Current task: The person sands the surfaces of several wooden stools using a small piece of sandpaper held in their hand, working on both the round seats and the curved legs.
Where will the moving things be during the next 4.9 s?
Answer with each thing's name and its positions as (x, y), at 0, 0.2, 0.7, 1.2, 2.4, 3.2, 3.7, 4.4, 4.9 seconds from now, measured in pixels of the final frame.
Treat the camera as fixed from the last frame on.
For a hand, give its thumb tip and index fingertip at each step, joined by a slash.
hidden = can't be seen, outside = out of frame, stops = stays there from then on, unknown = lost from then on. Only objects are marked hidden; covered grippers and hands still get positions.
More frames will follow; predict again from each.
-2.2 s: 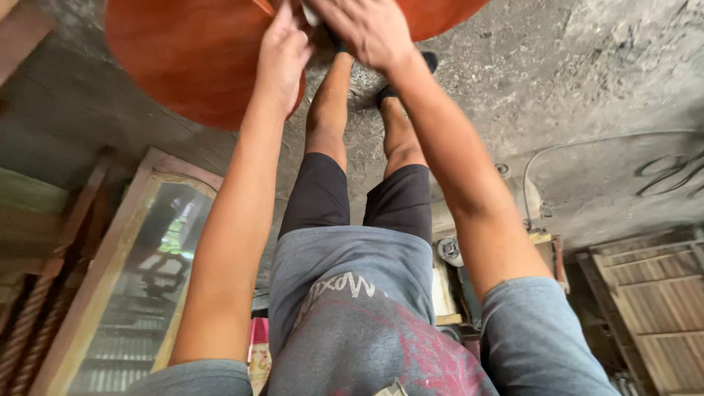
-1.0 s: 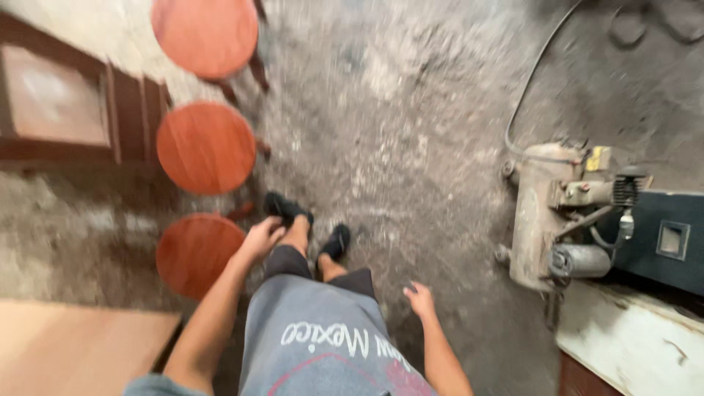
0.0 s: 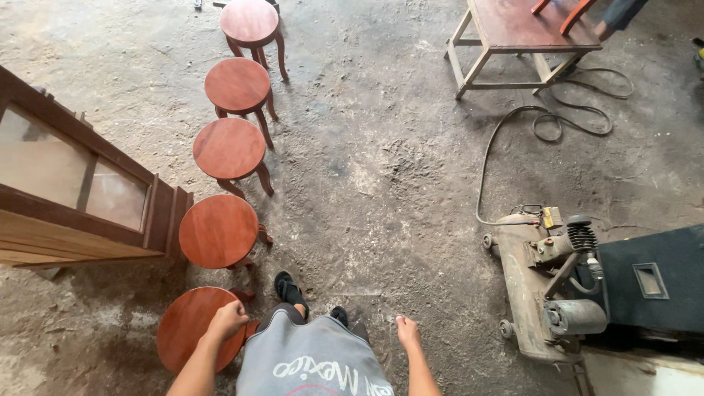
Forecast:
small dark piece of sandpaper: (399, 319) (400, 336) (407, 354) (363, 277) (335, 212) (316, 234) (312, 216) (302, 204) (262, 171)
left hand: (249, 316)/(242, 313) (258, 314)/(251, 311) (253, 321)/(246, 319) (229, 269)/(223, 268) (213, 205)/(205, 206) (205, 206)/(198, 206) (207, 207)/(197, 210) (259, 182)/(266, 173) (259, 168)/(262, 170)
right hand: (391, 301)/(393, 310) (390, 316)/(395, 328) (386, 314)/(391, 326) (353, 261)/(358, 269) (332, 196)/(334, 210) (311, 219)/(314, 233) (306, 201)/(310, 215) (299, 200)/(303, 208) (263, 174)/(268, 174)

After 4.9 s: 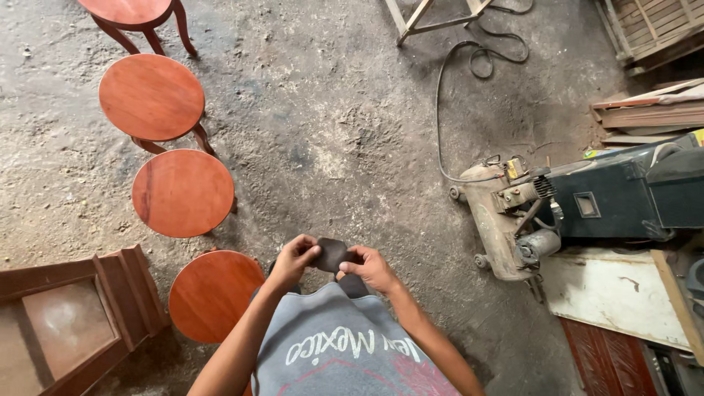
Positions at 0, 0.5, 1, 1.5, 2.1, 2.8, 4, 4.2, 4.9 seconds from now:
right hand: (343, 264)/(342, 257) (334, 254)/(332, 252) (334, 255)/(332, 252) (335, 253)/(325, 239) (336, 258)/(328, 245) (335, 261)/(327, 248) (340, 257)/(331, 247) (339, 257)/(331, 248) (338, 264)/(330, 256)

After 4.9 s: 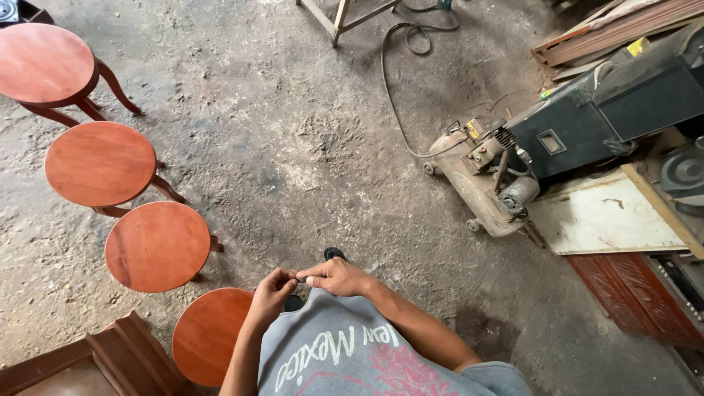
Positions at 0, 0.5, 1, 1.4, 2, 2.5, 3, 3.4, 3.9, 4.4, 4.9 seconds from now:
small dark piece of sandpaper: (301, 279) (298, 281) (306, 279) (307, 276) (306, 240) (383, 183) (294, 120) (282, 143) (302, 211) (291, 249) (267, 262)
left hand: (295, 280)/(296, 279) (295, 282)/(296, 280) (304, 283)/(300, 281) (304, 278)/(304, 276) (239, 336)/(236, 343) (264, 306)/(261, 311) (319, 272)/(311, 284) (331, 272)/(322, 290) (309, 309)/(300, 324) (293, 323)/(296, 322) (282, 287)/(273, 297)
right hand: (308, 281)/(300, 275) (308, 283)/(300, 277) (312, 280)/(302, 274) (316, 278)/(307, 273) (313, 240)/(304, 236) (369, 182)/(374, 186) (281, 122)/(279, 124) (272, 140)/(270, 146) (300, 207)/(296, 213) (290, 246)/(289, 249) (266, 259)/(262, 264)

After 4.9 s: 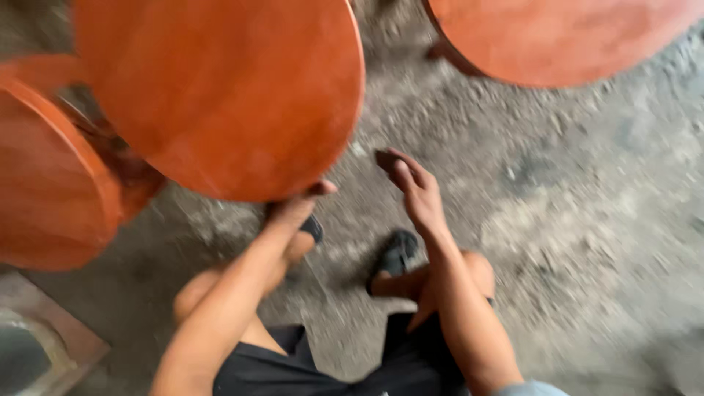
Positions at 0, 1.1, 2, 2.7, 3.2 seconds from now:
small dark piece of sandpaper: (386, 161) (437, 175) (423, 178) stops
left hand: (315, 167)/(304, 138) (314, 189)/(310, 169) (327, 188)/(319, 174) (328, 191)/(320, 177) (330, 207)/(313, 185)
right hand: (396, 161)/(385, 148) (441, 183)/(442, 167) (424, 184)/(424, 170) (422, 188)/(422, 170) (425, 181)/(423, 166)

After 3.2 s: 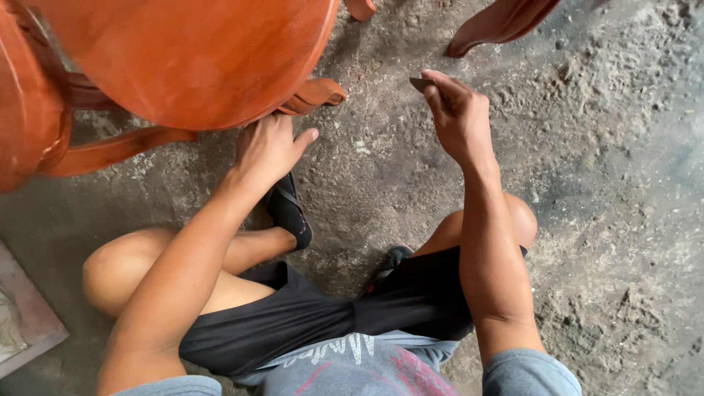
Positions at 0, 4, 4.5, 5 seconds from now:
small dark piece of sandpaper: (421, 85) (316, 151) hidden hidden
right hand: (427, 87)/(425, 69) (330, 172)/(312, 167) (336, 169)/(317, 143) (371, 191)/(365, 183)

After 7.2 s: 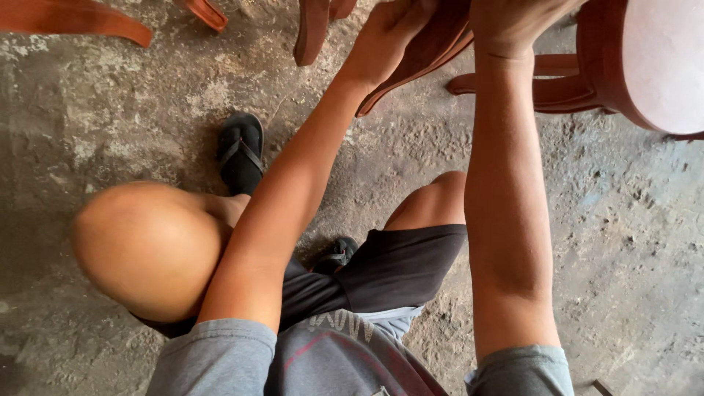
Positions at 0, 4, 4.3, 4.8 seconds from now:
small dark piece of sandpaper: hidden outside outside (500, 8)
left hand: (420, 17)/(413, 40) outside outside outside

